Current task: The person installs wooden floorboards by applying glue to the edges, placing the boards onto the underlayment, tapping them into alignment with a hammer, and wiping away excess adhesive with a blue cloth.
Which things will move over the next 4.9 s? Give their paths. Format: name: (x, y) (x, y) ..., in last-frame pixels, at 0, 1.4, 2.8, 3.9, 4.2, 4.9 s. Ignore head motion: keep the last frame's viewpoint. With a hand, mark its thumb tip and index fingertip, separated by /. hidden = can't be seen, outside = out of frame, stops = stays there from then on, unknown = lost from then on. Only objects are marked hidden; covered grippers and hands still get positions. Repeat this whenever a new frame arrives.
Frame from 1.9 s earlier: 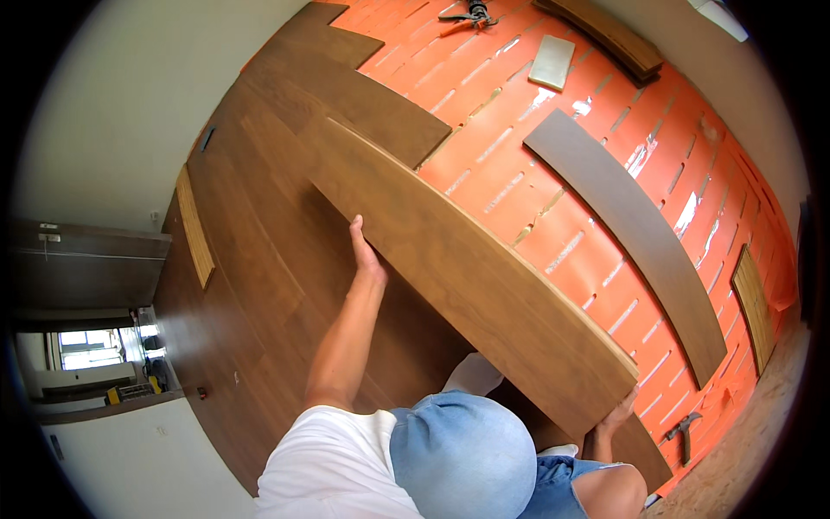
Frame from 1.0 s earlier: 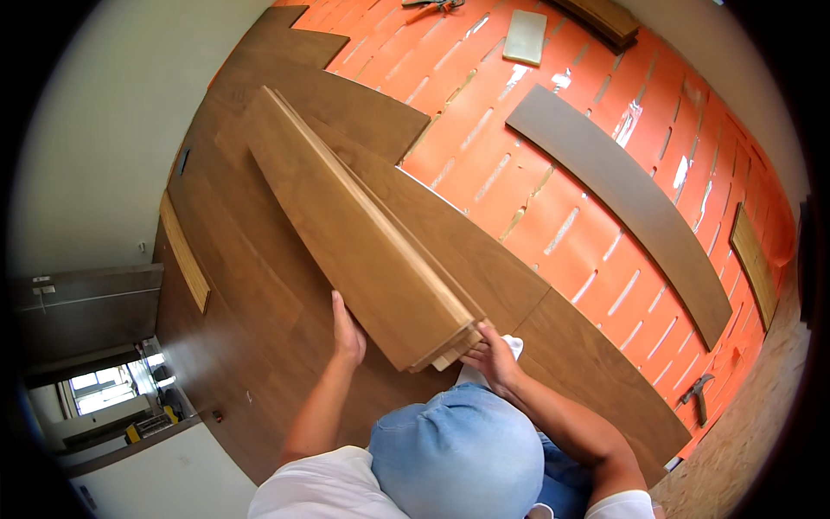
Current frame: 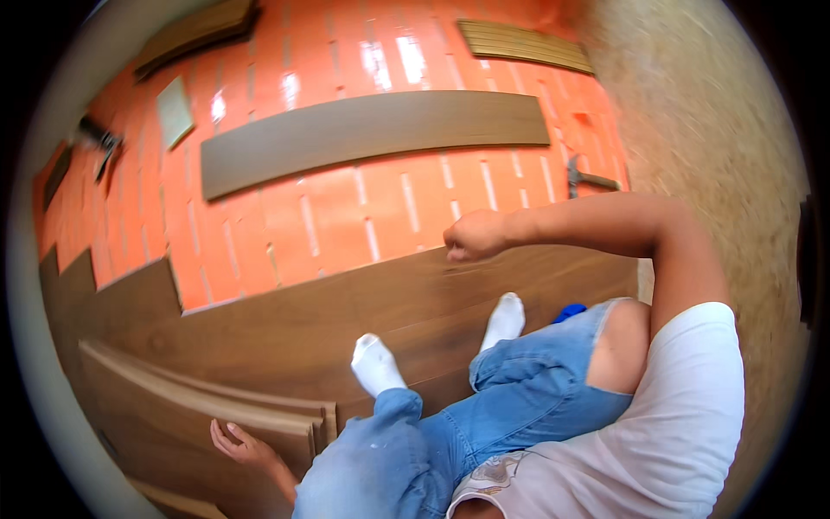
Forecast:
white glue bottle: hidden (629, 329) (349, 186) (262, 246) (374, 217) (587, 184)
left hand: (227, 426)/(215, 420) (321, 356)/(293, 322) (253, 316)/(239, 313) (259, 313)/(244, 310) (254, 316)/(240, 314) (241, 316)/(226, 316)
right hand: (451, 257)/(454, 250) (609, 260)/(610, 254) (383, 177)/(377, 164) (274, 245)/(277, 224) (385, 217)/(387, 201) (581, 188)/(583, 176)

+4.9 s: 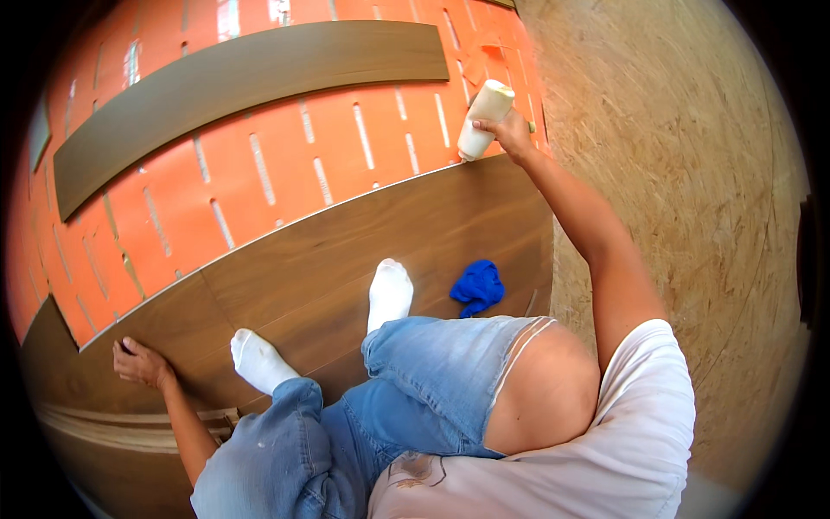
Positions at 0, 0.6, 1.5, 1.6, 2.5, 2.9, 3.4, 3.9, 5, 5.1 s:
white glue bottle: (484, 119) (537, 134) (547, 125) (550, 125) (422, 95) (274, 8) (227, 6) stops
left hand: (125, 337)/(114, 341) (133, 332)/(112, 340) (133, 340)/(107, 344) (136, 342)/(110, 347) (158, 346)/(133, 354) (93, 339)/(82, 341) (64, 336)/(58, 337) unknown
right hand: (476, 124)/(479, 109) (522, 140)/(533, 127) (537, 129)/(544, 118) (540, 129)/(550, 116) (452, 94)/(435, 75) (301, 1)/outside (43, 168)/(42, 159) unknown

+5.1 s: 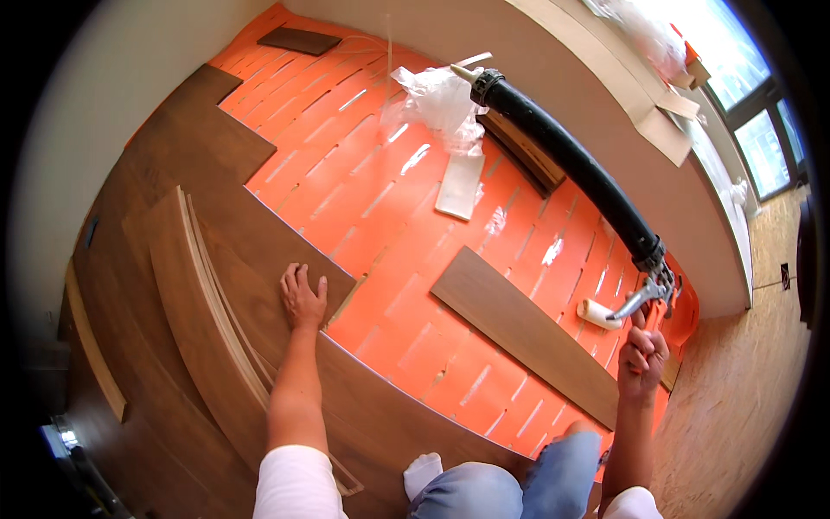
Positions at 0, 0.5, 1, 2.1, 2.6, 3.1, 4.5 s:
black caulking gun: (586, 169) (633, 340) (632, 405) (646, 448) (653, 438) (660, 438) (609, 447)
crumpled white plastic bag: (438, 106) (514, 225) (519, 245) (265, 319) (392, 290) outside hidden
left hand: (320, 279)/(305, 267) (528, 241)/(528, 212) (541, 265)/(533, 239) (311, 383)/(325, 346) (508, 304)/(510, 300) unknown
right hand: (650, 333)/(638, 295) (644, 475)/(642, 447) (608, 498)/(618, 472) (610, 504)/(615, 480) (609, 499)/(615, 477) (609, 489)/(615, 467) outside/(625, 498)

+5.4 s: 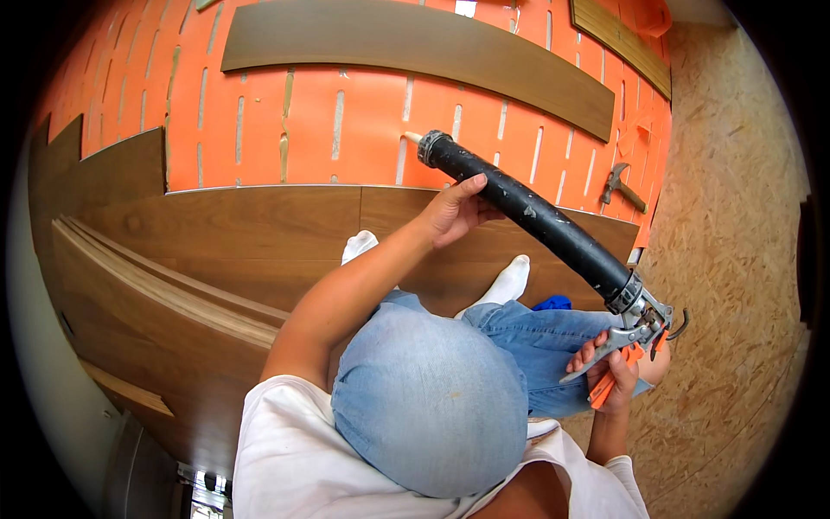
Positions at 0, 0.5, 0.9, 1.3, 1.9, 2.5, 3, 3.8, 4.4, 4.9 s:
black caulking gun: (542, 218) (534, 229) (535, 222) (535, 230) (532, 244) (547, 190) (539, 191) (534, 242) (518, 263) (543, 257)
left hand: (483, 174)/(499, 177) (477, 191)/(497, 194) (480, 183)/(500, 185) (479, 189)/(498, 191) (474, 204)/(496, 206) (485, 142)/(504, 143) (482, 142)/(497, 141) (472, 189)/(494, 192) (462, 206)/(478, 210) (510, 207)/(525, 217)
right hand: (619, 353)/(601, 339) (620, 351)/(600, 351) (618, 353)/(600, 353) (614, 356)/(598, 360) (614, 361)/(599, 370) (628, 354)/(601, 323) (604, 339)/(592, 332) (587, 386)/(578, 359) (566, 402)/(562, 373) (565, 401)/(562, 379)

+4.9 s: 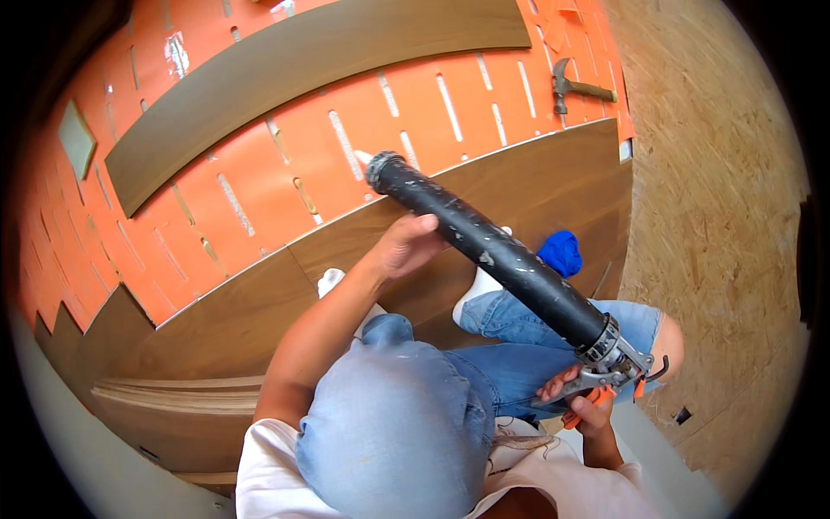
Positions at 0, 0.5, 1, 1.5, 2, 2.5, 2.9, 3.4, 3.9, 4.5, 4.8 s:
black caulking gun: (499, 254) (552, 232) (547, 222) (550, 228) (559, 249) (554, 264) (589, 351) outside hidden outside outside
left hand: (430, 218)/(461, 206) (496, 168)/(515, 173) (506, 129)/(527, 148) (512, 165)/(531, 180) (520, 188)/(535, 204) (515, 195)/(536, 210) (499, 157)/(535, 157) outside (263, 66)/(239, 30) (268, 124)/(255, 36) (264, 122)/(254, 34)
right hand: (574, 404)/(569, 376) (592, 385)/(583, 362) (598, 351)/(587, 336) (594, 374)/(582, 367) (595, 386)/(581, 382) (599, 391)/(585, 382) (706, 392)/(650, 368) unknown

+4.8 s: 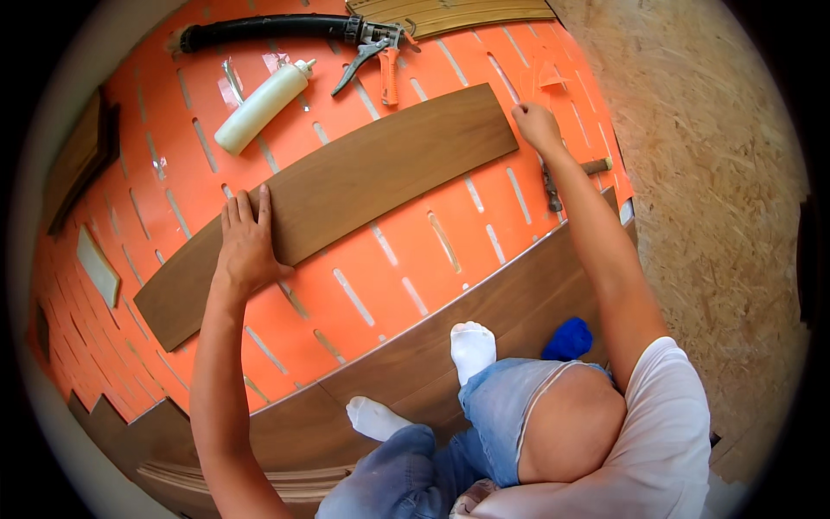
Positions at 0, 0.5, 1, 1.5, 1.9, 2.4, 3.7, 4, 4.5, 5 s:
long brown floorboard: (337, 188) (332, 181) (320, 170) (285, 187) (275, 188) (269, 187) (219, 206) (219, 203) (242, 201) (228, 196)
left hand: (282, 271)/(258, 188) (275, 268)/(257, 183) (275, 261)/(253, 209) (254, 254)/(270, 241) (250, 222)/(265, 219) (250, 207)/(268, 217) (134, 284)/(131, 284) (143, 294)/(143, 295) (169, 313)/(153, 304) (164, 306)/(178, 255)
right hand: (507, 102)/(513, 112) (495, 96)/(496, 108) (513, 56)/(509, 71) (559, 31)/(548, 35) (537, 52)/(559, 75) (522, 96)/(544, 111) (465, 108)/(455, 94) (446, 112)/(450, 96) (482, 153)/(498, 149) (462, 195)/(481, 221)

